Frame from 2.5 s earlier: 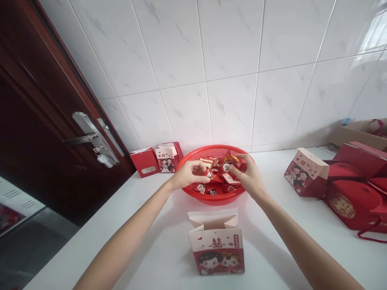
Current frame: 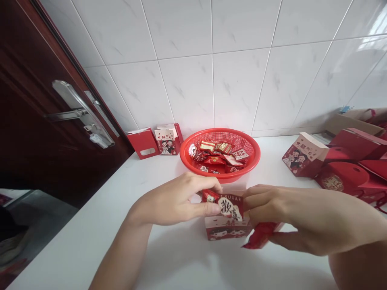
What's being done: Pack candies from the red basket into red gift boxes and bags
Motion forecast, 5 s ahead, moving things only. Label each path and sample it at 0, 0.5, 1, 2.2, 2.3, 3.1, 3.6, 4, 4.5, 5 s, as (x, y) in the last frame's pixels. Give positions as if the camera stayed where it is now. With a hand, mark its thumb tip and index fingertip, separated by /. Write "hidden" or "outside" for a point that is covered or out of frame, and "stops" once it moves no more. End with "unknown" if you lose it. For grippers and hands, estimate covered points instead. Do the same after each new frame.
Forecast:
cartoon couple gift bag: (227, 224) (228, 226) (230, 229) (227, 229) (224, 228) (222, 209) (218, 203) (225, 200) (225, 200) (224, 204)
shiny red and gold candy packet: (261, 234) (264, 219) (268, 200) (230, 203) (221, 205) hidden hidden hidden hidden hidden
left hand: (221, 210)/(221, 205) (232, 218)/(226, 214) (227, 236)/(225, 252) (215, 233)/(222, 228) (214, 232)/(218, 230) (207, 196)/(216, 188) (209, 185)/(209, 177) (214, 181)/(218, 174) (214, 184)/(218, 181) (215, 183)/(213, 176)

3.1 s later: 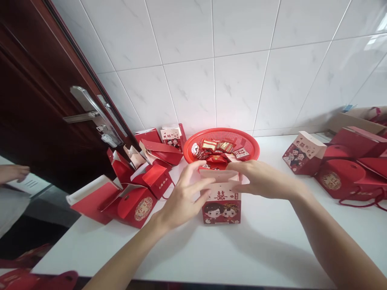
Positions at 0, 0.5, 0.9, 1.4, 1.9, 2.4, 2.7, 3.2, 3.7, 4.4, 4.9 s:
cartoon couple gift bag: (221, 200) (217, 196) (223, 192) (224, 192) (223, 197) (226, 197) (243, 199) (303, 160) (287, 153) (282, 154) (282, 154)
left hand: (208, 188)/(216, 181) (210, 179)/(210, 173) (215, 176)/(218, 170) (215, 178)/(218, 176) (215, 178)/(214, 171) (216, 179)/(214, 184) (218, 184)/(218, 176) (217, 184)/(218, 188) (222, 191)/(221, 198) (204, 178)/(207, 180) (164, 166)/(163, 159)
right hand: (233, 187)/(233, 183) (230, 184)/(227, 177) (236, 180)/(235, 175) (238, 182)/(233, 173) (237, 178)/(235, 181) (237, 180)/(234, 177) (250, 177)/(258, 186) (305, 148)/(306, 157) (287, 151)/(295, 151) (285, 155)/(312, 142) (274, 158)/(277, 150)

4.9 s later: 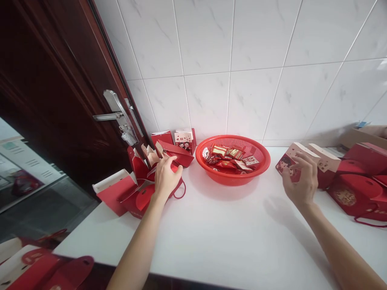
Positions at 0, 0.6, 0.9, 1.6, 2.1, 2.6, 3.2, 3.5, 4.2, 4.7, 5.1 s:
small red gift box with rope handle: (172, 177) (197, 189) (221, 198) (223, 204) (220, 204) (220, 204) (218, 206) (221, 204) (225, 202) stops
left hand: (178, 165)/(178, 159) (197, 176)/(198, 168) (230, 209)/(235, 211) (229, 219)/(233, 178) (229, 219)/(229, 174) (210, 188)/(216, 184) (215, 215)/(213, 182) (222, 213)/(219, 182) (213, 182)/(217, 178) (204, 173)/(210, 176) (208, 177)/(214, 181)
right hand: (286, 166)/(289, 158) (267, 174)/(263, 167) (244, 193)/(237, 190) (234, 208)/(224, 201) (236, 210)/(227, 204) (233, 200)/(239, 200) (228, 200)/(237, 197) (233, 196)/(241, 194) (264, 167)/(263, 171) unknown

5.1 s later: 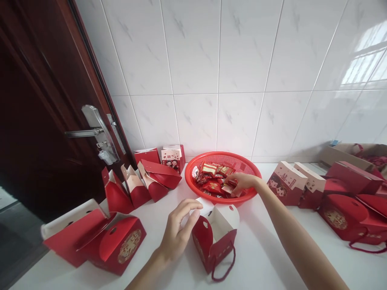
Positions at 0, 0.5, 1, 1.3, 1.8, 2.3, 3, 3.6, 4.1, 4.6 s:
white candy packet with red pattern: (230, 187) (228, 167) (184, 203) (185, 196) (187, 199) (188, 203) (183, 205) (190, 208) (190, 209) (191, 213)
red 520 candy packet: hidden hidden hidden hidden hidden (227, 175) (199, 189) (197, 197) (205, 187) (195, 196)
left hand: (197, 209)/(203, 211) (193, 204)/(200, 206) (181, 196)/(184, 202) (182, 193)/(185, 196) (184, 195)/(186, 202) (186, 196)/(190, 201) (182, 195)/(184, 189) (191, 201)/(188, 194) (183, 198)/(191, 195) (191, 202)/(194, 203)
right hand: (233, 194)/(224, 185) (225, 168)/(218, 164) (201, 202)/(177, 207) (225, 162)/(216, 157) unknown

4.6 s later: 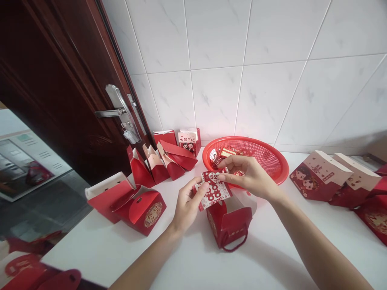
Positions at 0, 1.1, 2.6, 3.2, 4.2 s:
white candy packet with red pattern: (213, 193) (211, 189) (208, 190) (213, 194) (227, 214)
red 520 candy packet: (214, 177) (212, 173) (204, 174) (211, 174) (222, 199)
small red and white wrapped candy: hidden (240, 165) (216, 172) (213, 185) (228, 202)
left hand: (210, 182)/(212, 183) (207, 178)/(207, 185) (203, 177)/(205, 182) (205, 181)/(209, 178) (221, 212)/(209, 215)
right hand: (218, 176)/(220, 172) (246, 173)/(237, 169) (212, 174)/(224, 172) (218, 184)/(216, 172) (228, 205)/(217, 195)

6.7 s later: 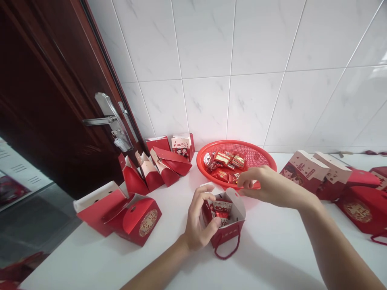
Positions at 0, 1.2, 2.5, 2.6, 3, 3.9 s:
small red gift box with rope handle: (224, 219) (222, 225) (218, 233) (217, 233) (219, 231) (221, 231)
left hand: (217, 218)/(215, 205) (210, 208)/(207, 214) (213, 200)/(214, 208) (213, 199)/(214, 203) (213, 197)/(218, 201) (213, 199)/(220, 203)
right hand: (240, 190)/(243, 195) (238, 213)/(236, 208) (232, 224)/(234, 205) (231, 228)/(228, 211) (230, 231)/(221, 216) (227, 230)/(221, 218)

